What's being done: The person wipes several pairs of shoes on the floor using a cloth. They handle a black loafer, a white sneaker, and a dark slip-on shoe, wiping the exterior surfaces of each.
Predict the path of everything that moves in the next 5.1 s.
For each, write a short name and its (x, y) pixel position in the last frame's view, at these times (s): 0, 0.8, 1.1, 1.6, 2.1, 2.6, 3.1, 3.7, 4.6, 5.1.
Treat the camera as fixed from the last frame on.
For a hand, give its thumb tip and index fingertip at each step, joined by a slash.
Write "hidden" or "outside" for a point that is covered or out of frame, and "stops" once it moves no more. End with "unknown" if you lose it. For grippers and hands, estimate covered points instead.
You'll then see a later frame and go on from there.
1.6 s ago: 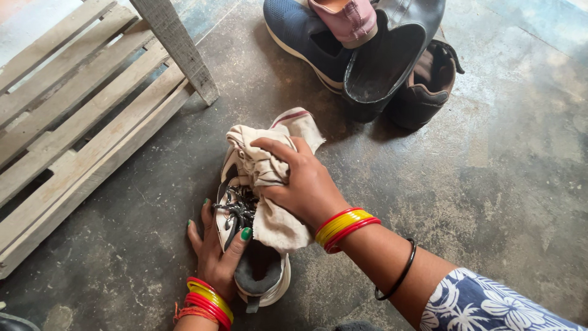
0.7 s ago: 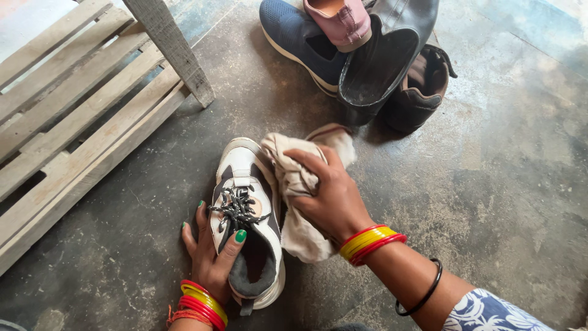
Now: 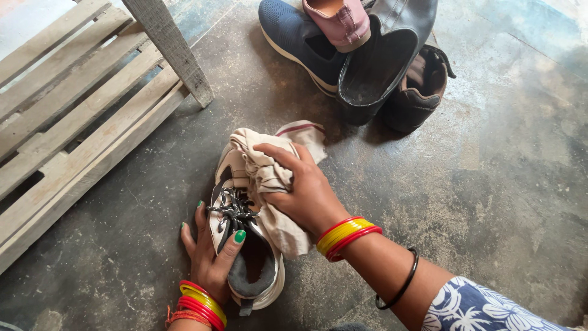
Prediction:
white sneaker with black laces: (245, 223) (248, 224) (248, 228) (248, 224) (244, 221) (246, 225) (246, 220) (273, 212) (238, 205) (226, 203)
beige cloth with red stripe: (276, 179) (288, 167) (251, 153) (293, 159) (295, 166) (272, 163) (306, 180) (330, 179) (340, 189) (329, 196)
left hand: (236, 238)/(226, 211) (238, 238)/(225, 210) (239, 235)/(224, 207) (239, 237)/(227, 210) (236, 236)/(223, 209) (237, 237)/(224, 209) (232, 237)/(221, 210) (282, 227)/(240, 172) (250, 199)/(208, 160) (250, 189)/(238, 176)
right hand: (267, 197)/(256, 148) (288, 191)/(268, 147) (260, 195)/(230, 186) (293, 187)/(258, 148) (295, 193)/(267, 158) (267, 203)/(242, 163) (306, 220)/(276, 187) (323, 188)/(307, 150) (337, 201)/(310, 163) (316, 226)/(291, 171)

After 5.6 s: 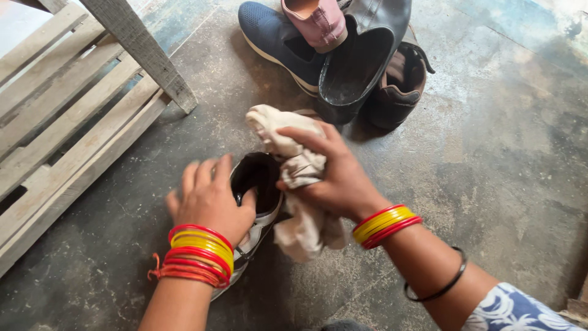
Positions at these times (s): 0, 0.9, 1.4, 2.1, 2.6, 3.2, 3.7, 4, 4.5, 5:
white sneaker with black laces: (243, 221) (241, 234) (239, 234) (243, 229) (230, 227) (223, 219) (223, 215) (226, 212) (220, 210) (238, 218)
beige cloth with red stripe: (297, 175) (288, 179) (278, 183) (263, 175) (272, 206) (260, 193) (258, 196) (291, 179) (255, 183) (282, 155)
left hand: (248, 191)/(224, 156) (226, 200)/(175, 170) (221, 194)/(201, 152) (211, 188)/(174, 133) (180, 184)/(192, 159) (201, 191)/(194, 171) (208, 181)/(198, 175) (200, 174)/(185, 175) (198, 170)/(191, 174) (217, 193)/(204, 183)
right hand: (283, 191)/(282, 133) (286, 192)/(271, 149) (264, 201)/(258, 161) (257, 207)/(244, 147) (256, 227)/(244, 176) (255, 222)/(235, 165) (256, 236)/(233, 176) (298, 200)/(266, 158) (258, 223)/(228, 180) (282, 179)/(256, 142)

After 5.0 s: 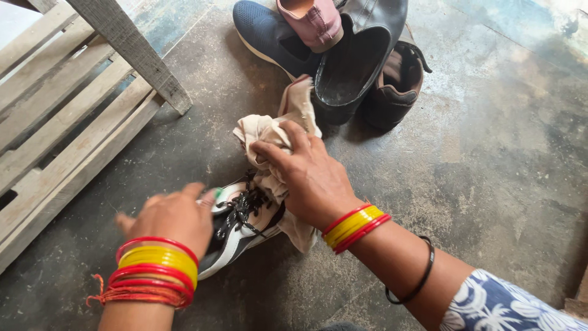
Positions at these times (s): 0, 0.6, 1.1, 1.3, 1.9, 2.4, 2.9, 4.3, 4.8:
white sneaker with black laces: (234, 221) (238, 222) (242, 211) (239, 223) (242, 217) (240, 215) (220, 202) (214, 213) (216, 207)
beige cloth with red stripe: (278, 156) (269, 169) (302, 163) (268, 173) (313, 159) (269, 178) (309, 170) (242, 171) (282, 164)
left hand: (212, 196)/(200, 185) (249, 216)/(227, 175) (243, 203)/(227, 173) (238, 207)/(228, 185) (227, 197)/(192, 178) (255, 241)/(219, 169) (240, 207)/(174, 172) (238, 224)/(176, 168) (244, 210)/(161, 187)
right hand: (278, 181)/(251, 143) (269, 210)/(245, 174) (302, 184)/(290, 140) (269, 213)/(245, 175) (310, 176)/(297, 136) (284, 214)/(242, 172) (311, 181)/(287, 137) (255, 209)/(213, 182) (285, 188)/(254, 144)

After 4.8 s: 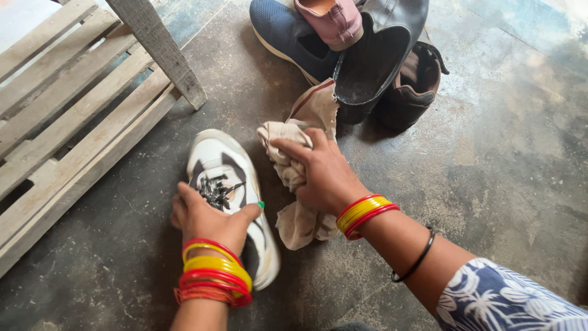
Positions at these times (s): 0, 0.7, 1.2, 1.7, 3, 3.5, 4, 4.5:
white sneaker with black laces: (231, 204) (233, 210) (228, 211) (232, 211) (235, 217) (239, 216) (220, 218) (170, 231)
beige cloth with red stripe: (300, 164) (291, 194) (268, 167) (287, 181) (258, 165) (285, 151) (301, 158) (301, 158)
left hand: (259, 208)/(177, 183) (228, 188)/(201, 162) (226, 186)/(199, 155) (239, 177)/(197, 152) (262, 214)/(209, 154) (266, 216)/(223, 153) (236, 235)/(225, 171) (228, 230)/(213, 172)
right hand: (301, 187)/(272, 142) (303, 228)/(259, 210) (278, 207)/(240, 160) (307, 226)/(264, 200) (282, 213)/(240, 182) (283, 183)/(252, 153) (302, 195)/(274, 162) (304, 201)/(272, 163)

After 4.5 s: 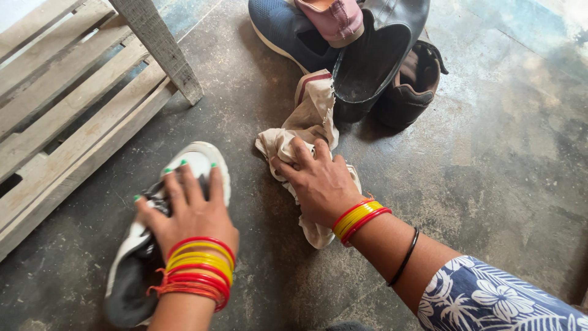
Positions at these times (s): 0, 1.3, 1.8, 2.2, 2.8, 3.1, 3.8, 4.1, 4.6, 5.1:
white sneaker with black laces: (167, 228) (47, 292) (25, 315) outside outside outside (23, 320) stops
beige cloth with red stripe: (301, 154) (232, 184) (190, 212) (189, 213) (164, 224) (166, 221) (219, 200) (217, 203) (244, 200) (245, 201)
left hand: (226, 227)/(212, 168) (172, 236)/(134, 208) (147, 241)/(112, 208) (134, 257)/(83, 237) (128, 267)/(79, 243) (124, 268)/(80, 245) (191, 252)/(155, 229) (190, 253)/(153, 230) (190, 253)/(153, 230) (203, 248)/(163, 233)
right hand: (304, 199)/(272, 160) (245, 233)/(203, 208) (199, 261)/(147, 232) (207, 262)/(153, 235) (187, 275)/(124, 257) (183, 267)/(135, 256) (226, 245)/(190, 216) (225, 247)/(189, 220) (251, 253)/(216, 208) (249, 243)/(219, 208)

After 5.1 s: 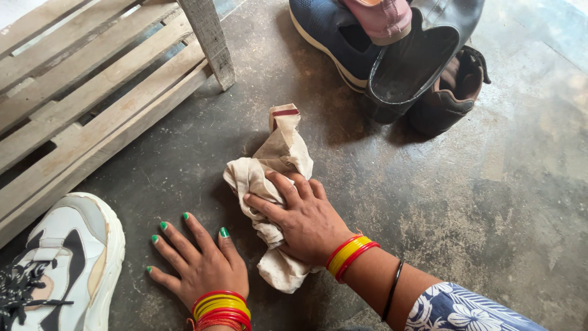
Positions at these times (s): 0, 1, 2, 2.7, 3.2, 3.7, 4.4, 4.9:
beige cloth with red stripe: (273, 193) (280, 194) (338, 164) (357, 143) (345, 155) (351, 160) (345, 178) (317, 197)
black leather loafer: (425, 49) (425, 49) (425, 49) (425, 49) (425, 49) (426, 43) (419, 63) (392, 105)
left hand: (224, 235)/(187, 216) (242, 230)/(211, 205) (330, 205)/(313, 163) (365, 154)/(354, 115) (358, 168)/(352, 135) (360, 172)/(355, 138) (355, 196)/(347, 165) (350, 231)/(326, 193)
right hand: (272, 235)/(247, 197) (292, 245)/(261, 206) (328, 215)/(323, 164) (360, 184)/(370, 119) (374, 150)/(374, 112) (386, 135)/(392, 119) (372, 138)/(379, 136) (330, 161)/(340, 154)

